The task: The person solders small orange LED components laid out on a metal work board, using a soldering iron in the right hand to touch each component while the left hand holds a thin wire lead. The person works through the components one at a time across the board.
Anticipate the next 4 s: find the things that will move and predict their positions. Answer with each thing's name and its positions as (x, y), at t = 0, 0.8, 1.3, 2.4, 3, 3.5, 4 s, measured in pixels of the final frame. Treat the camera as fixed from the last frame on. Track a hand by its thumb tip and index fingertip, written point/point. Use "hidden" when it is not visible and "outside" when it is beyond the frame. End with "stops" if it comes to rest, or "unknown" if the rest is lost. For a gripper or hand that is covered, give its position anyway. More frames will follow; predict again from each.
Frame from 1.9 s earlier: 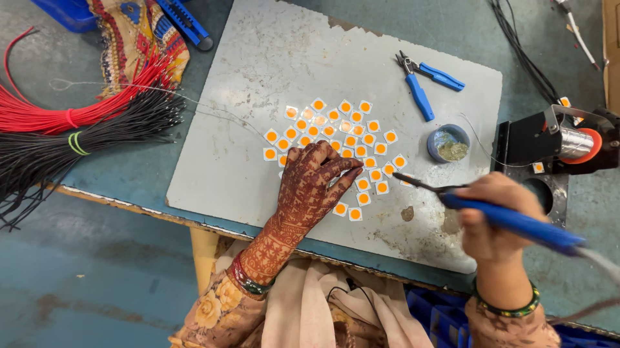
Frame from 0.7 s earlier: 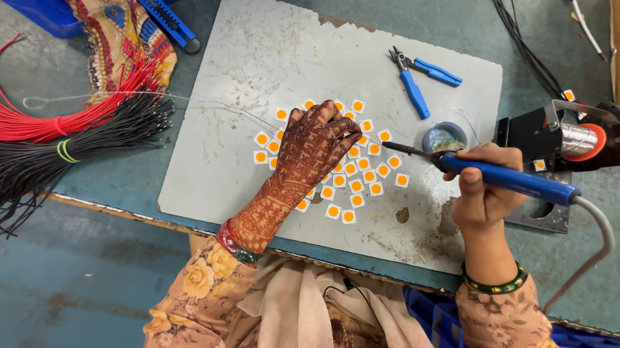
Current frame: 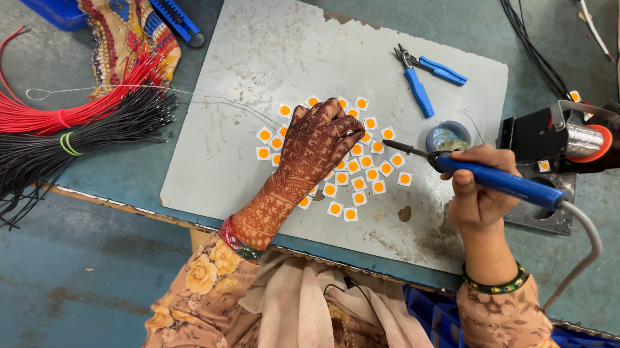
blue soldering iron: (479, 174) (512, 201) (552, 224) (470, 206) (472, 208) (458, 214) (489, 205)
thin silver solder wire: (208, 96) (181, 123) (230, 133) (204, 128) (198, 130) (193, 130) (198, 131)
left hand: (359, 139)/(356, 130) (333, 154)/(329, 145) (383, 169)/(380, 160) (350, 164)/(348, 155) (340, 162)/(337, 153) stops
right hand: (459, 175)/(465, 159) (527, 225)/(542, 189) (560, 241)/(557, 204) (458, 212)/(463, 185) (460, 217)/(465, 187) (439, 219)/(447, 194) (484, 217)/(492, 186)

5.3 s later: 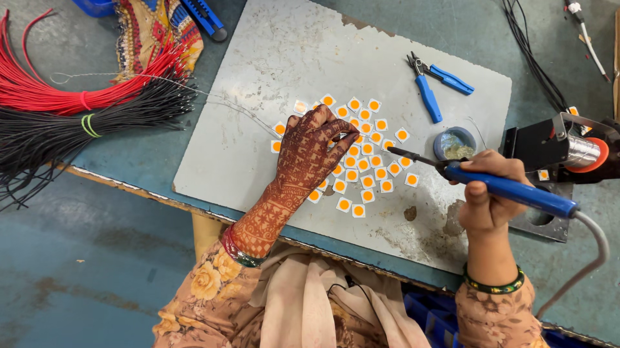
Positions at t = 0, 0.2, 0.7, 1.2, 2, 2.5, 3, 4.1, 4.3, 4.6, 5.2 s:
blue soldering iron: (483, 182) (489, 177) (484, 173) (472, 175) (445, 173) (475, 143) (459, 146) (457, 147) (456, 148) stops
thin silver solder wire: (220, 99) (219, 97) (222, 94) (228, 95) (197, 96) (216, 84) (220, 81) stops
left hand: (352, 141)/(350, 134) (350, 141)/(349, 134) (356, 140)/(356, 133) (360, 142)/(359, 134) (330, 135)/(328, 126) (345, 120)/(341, 112) (347, 116)/(345, 110) (344, 119)/(343, 113) (345, 119)/(344, 114) stops
right hand: (473, 188)/(477, 167) (481, 184)/(484, 162) (475, 176)/(476, 156) (460, 177)/(464, 159) (431, 171)/(442, 153) (469, 145)/(472, 133) (445, 148)/(451, 132) (444, 149)/(451, 132) (444, 151)/(449, 134) (447, 153)/(450, 138) (440, 152)/(448, 136)

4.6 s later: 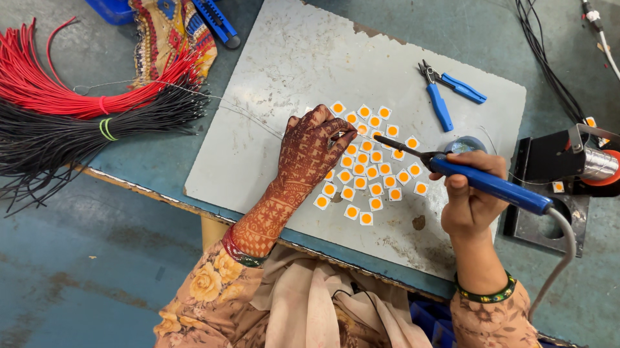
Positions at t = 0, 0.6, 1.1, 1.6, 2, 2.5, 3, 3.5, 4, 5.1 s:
blue soldering iron: (465, 175) (461, 176) (455, 177) (468, 183) (428, 181) (419, 171) (445, 167) (452, 168) (453, 164) (443, 174)
thin silver solder wire: (227, 101) (228, 100) (228, 100) (221, 104) (207, 102) (207, 97) (206, 96) (225, 97) (225, 96) (220, 97)
left hand: (352, 138)/(349, 132) (353, 138)/(351, 133) (353, 140)/(352, 135) (346, 139)/(343, 135) (335, 138)/(333, 132) (333, 134)/(332, 128) (331, 131)/(330, 126) (351, 136)/(348, 132) (351, 136)/(349, 130) (343, 130)/(342, 125)
right hand: (454, 178)/(458, 162) (446, 177)/(455, 160) (441, 176)/(447, 161) (457, 189)/(463, 168) (400, 185)/(415, 164) (391, 178)/(405, 155) (422, 179)/(437, 152) (434, 173)/(442, 153) (434, 170)/(444, 149) (421, 177)/(433, 159)

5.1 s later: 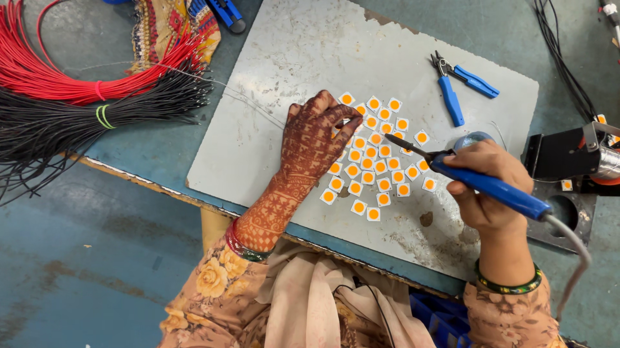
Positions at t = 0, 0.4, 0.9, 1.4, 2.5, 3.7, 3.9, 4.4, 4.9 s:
blue soldering iron: (468, 176) (481, 173) (461, 176) (459, 177) (459, 180) (519, 180) (515, 174) (504, 173) (501, 175)
thin silver solder wire: (228, 87) (222, 87) (223, 87) (223, 84) (223, 87) (246, 89) stops
left hand: (357, 125)/(356, 119) (352, 132)/(346, 128) (352, 136)/(349, 130) (353, 134)/(349, 129) (351, 128)/(349, 120) (382, 145)/(380, 136) (375, 139)/(372, 131) (371, 144)/(369, 134) (378, 142)/(374, 135)
right hand: (444, 178)/(457, 159) (463, 182)/(472, 156) (443, 185)/(454, 160) (439, 184)/(448, 161) (441, 188)/(450, 162) (508, 189)/(515, 160) (502, 182)/(505, 160) (491, 181)/(494, 160) (485, 182)/(489, 162)

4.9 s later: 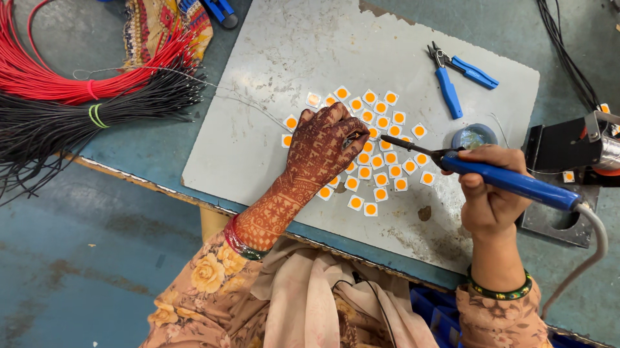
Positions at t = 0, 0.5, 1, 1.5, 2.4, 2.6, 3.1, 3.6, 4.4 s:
blue soldering iron: (481, 173) (475, 174) (509, 187) (497, 185) (518, 197) (516, 197) (502, 193) (492, 190) (517, 211)
thin silver solder wire: (232, 91) (232, 90) (238, 92) (245, 94) (243, 97) (251, 99) (245, 102) (245, 100) (254, 106)
left hand: (364, 140)/(360, 133) (363, 138)/(360, 130) (375, 150)/(372, 140) (383, 151)/(379, 143) (378, 152)/(375, 143) (387, 159)/(386, 148) (375, 160)/(374, 150) (376, 160)/(374, 150) (391, 168)/(386, 156)
right hand: (465, 180)/(471, 160) (457, 177)/(466, 158) (496, 194)/(510, 167) (480, 186)/(490, 164) (505, 206)/(527, 179) (503, 201)/(515, 181) (483, 198)/(493, 172) (470, 193)/(479, 173) (498, 212)/(505, 190)

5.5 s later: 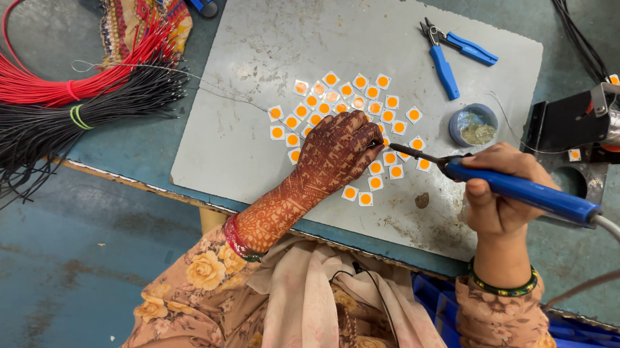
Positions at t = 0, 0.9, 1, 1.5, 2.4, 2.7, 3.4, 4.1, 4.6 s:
blue soldering iron: (492, 181) (543, 201) (546, 201) (521, 179) (520, 161) (516, 158) (468, 133) (524, 158) (517, 163)
thin silver solder wire: (231, 94) (234, 115) (236, 118) (248, 83) (237, 80) (239, 76) (238, 65) (238, 76) (238, 74)
left hand: (380, 148)/(373, 135) (366, 178)/(376, 166) (372, 182)/(382, 168) (377, 147)/(388, 133) (375, 139)/(377, 123) (378, 135)/(379, 118) (379, 130)/(376, 118) (381, 139)/(380, 126) (384, 141)/(382, 129)
right hand: (474, 181)/(482, 159) (531, 209)/(539, 180) (532, 208)/(540, 179) (508, 185)/(518, 164) (515, 166)/(523, 146) (506, 162)/(522, 147) (466, 155)/(475, 144) (518, 168)/(534, 145) (503, 167)/(514, 146)

